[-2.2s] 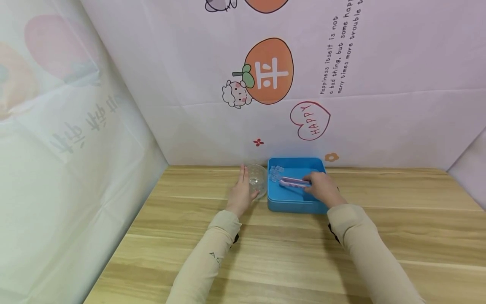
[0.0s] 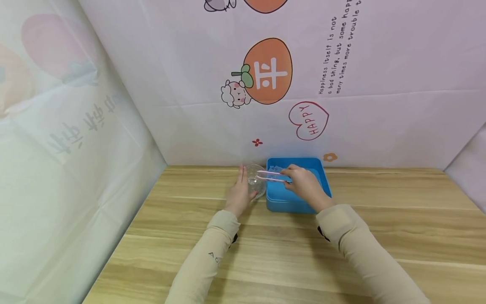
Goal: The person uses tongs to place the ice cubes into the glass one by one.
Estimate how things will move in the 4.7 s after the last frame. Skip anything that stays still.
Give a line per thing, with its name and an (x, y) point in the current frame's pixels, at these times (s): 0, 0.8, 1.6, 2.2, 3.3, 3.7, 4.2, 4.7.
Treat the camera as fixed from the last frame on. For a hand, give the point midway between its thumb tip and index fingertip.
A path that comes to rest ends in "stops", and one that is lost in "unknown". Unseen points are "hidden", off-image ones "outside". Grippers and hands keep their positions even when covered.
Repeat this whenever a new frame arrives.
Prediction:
pink tongs: (275, 176) (277, 173) (285, 176) (284, 182) (286, 184) (288, 183) (294, 181) (295, 171)
clear ice cube: hidden hidden hidden (274, 179) (275, 180) (276, 180) (282, 177) (282, 166)
right hand: (286, 179) (289, 177) (296, 180) (295, 185) (297, 187) (299, 187) (305, 184) (308, 175)

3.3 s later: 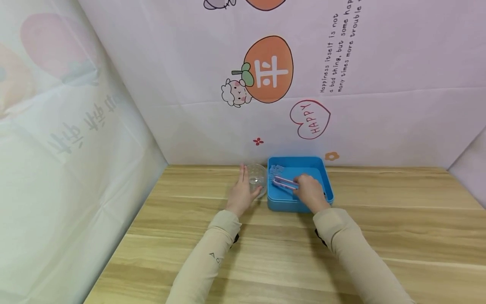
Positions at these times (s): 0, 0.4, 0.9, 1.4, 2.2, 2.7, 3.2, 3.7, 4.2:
pink tongs: (287, 183) (289, 183) (295, 180) (296, 170) (276, 172) (274, 175) (274, 175) (276, 173) (286, 167)
clear ice cube: (276, 180) (277, 179) (283, 177) (283, 166) (261, 168) (259, 173) hidden hidden hidden
right hand: (298, 187) (301, 187) (307, 184) (310, 175) (289, 176) (286, 179) (287, 179) (288, 176) (298, 170)

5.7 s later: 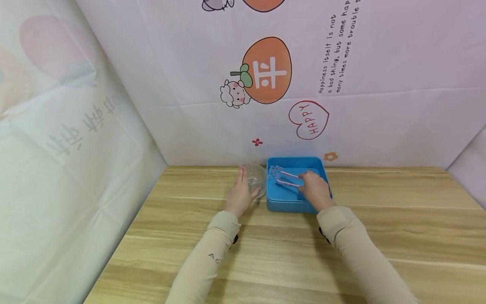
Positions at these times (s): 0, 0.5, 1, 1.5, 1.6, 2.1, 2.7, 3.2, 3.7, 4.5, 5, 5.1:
pink tongs: (291, 180) (287, 180) (283, 182) (284, 184) (284, 184) (289, 182) (301, 178) (292, 166) (278, 173) (275, 176) stops
clear ice cube: hidden hidden (272, 178) (272, 180) (273, 181) (277, 178) (287, 173) (277, 161) (262, 171) (260, 174) hidden hidden
right hand: (303, 183) (299, 183) (295, 184) (295, 186) (294, 187) (300, 185) (314, 181) (306, 171) (290, 177) (286, 179) stops

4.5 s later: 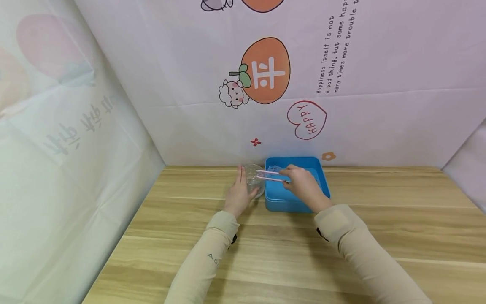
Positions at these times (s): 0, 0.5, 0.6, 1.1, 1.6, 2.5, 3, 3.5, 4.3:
pink tongs: (273, 176) (273, 176) (273, 176) (275, 172) (284, 167) (282, 180) stops
right hand: (285, 179) (284, 179) (284, 179) (287, 176) (297, 171) (293, 183) stops

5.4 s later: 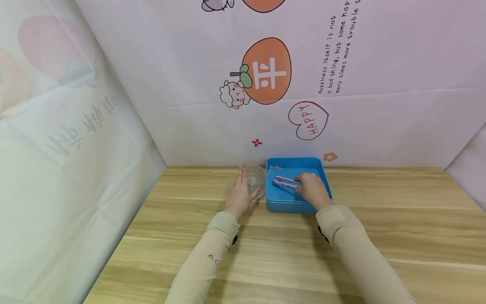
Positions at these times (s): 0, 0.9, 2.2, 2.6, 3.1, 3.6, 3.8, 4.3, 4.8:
pink tongs: (288, 182) (294, 167) (272, 175) (272, 176) (272, 175) (277, 170) (284, 167) (294, 175) (293, 177)
clear ice cube: (276, 180) (280, 162) (258, 173) (258, 174) hidden hidden hidden hidden hidden
right hand: (299, 185) (308, 172) (284, 179) (284, 179) (283, 179) (289, 176) (296, 173) (307, 179) (306, 182)

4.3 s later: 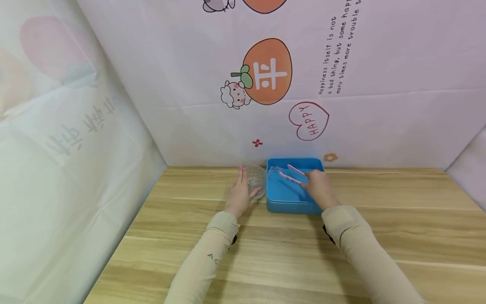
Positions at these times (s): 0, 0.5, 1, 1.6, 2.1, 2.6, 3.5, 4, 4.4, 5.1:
pink tongs: (295, 176) (293, 178) (290, 176) (286, 176) (287, 179) (287, 181) (292, 173) (287, 166) (273, 174) (270, 179)
clear ice cube: hidden hidden hidden (275, 171) (275, 175) (275, 177) (279, 168) (273, 161) (259, 169) hidden
right hand: (307, 180) (306, 182) (303, 180) (298, 180) (300, 182) (300, 184) (306, 178) (303, 172) (290, 179) (285, 184)

